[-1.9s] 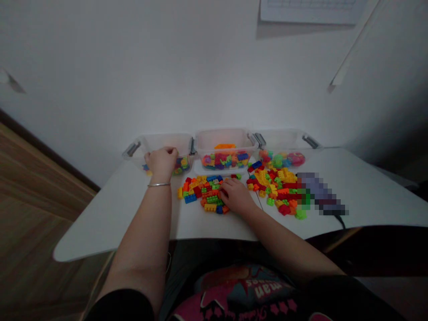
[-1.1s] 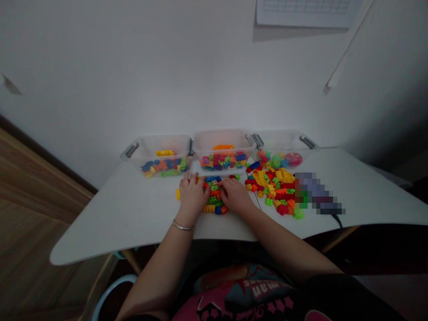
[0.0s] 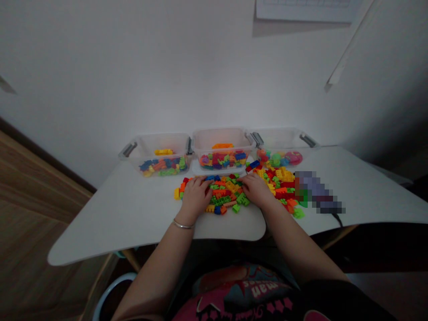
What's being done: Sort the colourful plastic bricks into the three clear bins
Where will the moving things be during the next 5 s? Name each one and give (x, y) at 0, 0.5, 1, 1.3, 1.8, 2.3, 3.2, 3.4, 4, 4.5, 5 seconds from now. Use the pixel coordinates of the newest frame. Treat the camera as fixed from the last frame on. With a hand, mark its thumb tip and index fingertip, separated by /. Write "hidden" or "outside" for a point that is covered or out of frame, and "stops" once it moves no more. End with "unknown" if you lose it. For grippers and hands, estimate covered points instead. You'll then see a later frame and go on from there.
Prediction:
small green brick: hidden hidden (246, 178) (236, 188) (237, 188) (247, 155) hidden hidden hidden hidden hidden
small yellow brick: hidden hidden hidden hidden hidden hidden hidden hidden hidden (231, 186) (234, 171)
left hand: (210, 188)/(212, 182) (209, 188)/(212, 182) (209, 187)/(212, 178) (224, 193)/(226, 182) (218, 191)/(219, 185) (217, 192)/(217, 186) (216, 192)/(217, 185) (215, 191)/(217, 183) (216, 192)/(217, 179) (212, 189)/(216, 182) (209, 189)/(212, 182)
right hand: (244, 186)/(236, 181) (244, 186)/(237, 181) (246, 182)/(244, 176) (233, 189)/(230, 183) (233, 190)/(230, 183) (247, 160)/(250, 154) (235, 146)/(233, 142) (237, 162)/(235, 154) (221, 193)/(218, 187) (227, 190)/(225, 184) (234, 174)/(236, 169)

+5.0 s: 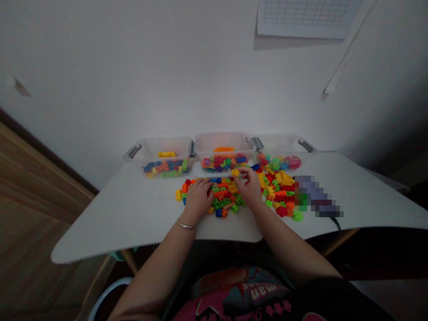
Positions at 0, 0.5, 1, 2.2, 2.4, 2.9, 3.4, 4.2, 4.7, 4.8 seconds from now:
small yellow brick: (235, 173) (230, 139) hidden hidden hidden hidden hidden hidden hidden hidden
right hand: (235, 176)/(237, 171) (231, 143)/(233, 140) (222, 147)/(225, 149) (243, 188)/(246, 177) (241, 186)/(241, 177) (258, 175)/(251, 173) (256, 190)/(256, 185) (254, 188)/(255, 187) (239, 179)/(237, 179) (230, 180)/(228, 181)

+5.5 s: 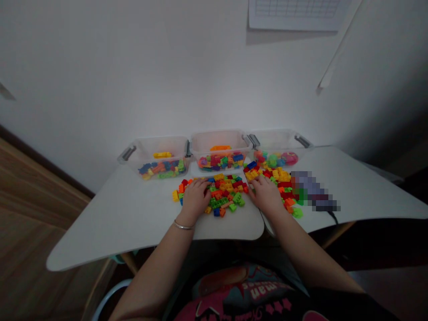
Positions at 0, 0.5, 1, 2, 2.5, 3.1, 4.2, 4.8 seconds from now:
small lime green brick: hidden hidden hidden hidden hidden (258, 169) (210, 178) (170, 158)
small red brick: hidden hidden hidden hidden hidden (264, 174) hidden (243, 189)
left hand: (208, 190)/(211, 184) (207, 190)/(211, 184) (208, 190)/(212, 184) (207, 190)/(211, 184) (208, 190)/(212, 184) (208, 190)/(212, 185) (207, 185)/(209, 180) (168, 162)/(171, 159)
right hand: (249, 187)/(250, 184) (251, 186)/(254, 184) (242, 176)/(242, 178) (260, 181)/(263, 179) (262, 181)/(263, 178) (257, 170)/(255, 166) (211, 181)/(207, 175) (236, 187)/(232, 183)

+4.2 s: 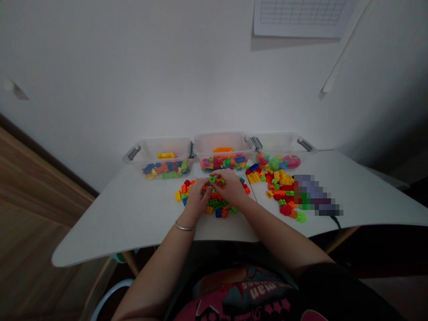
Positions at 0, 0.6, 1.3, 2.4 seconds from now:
small lime green brick: (213, 179) (174, 158) hidden hidden
left hand: (209, 186)/(212, 181) (173, 162)/(175, 159) (167, 158)/(166, 159) (211, 190)/(213, 182)
right hand: (214, 182)/(210, 176) (239, 188)/(234, 185) (244, 188)/(239, 186) (242, 188)/(242, 183)

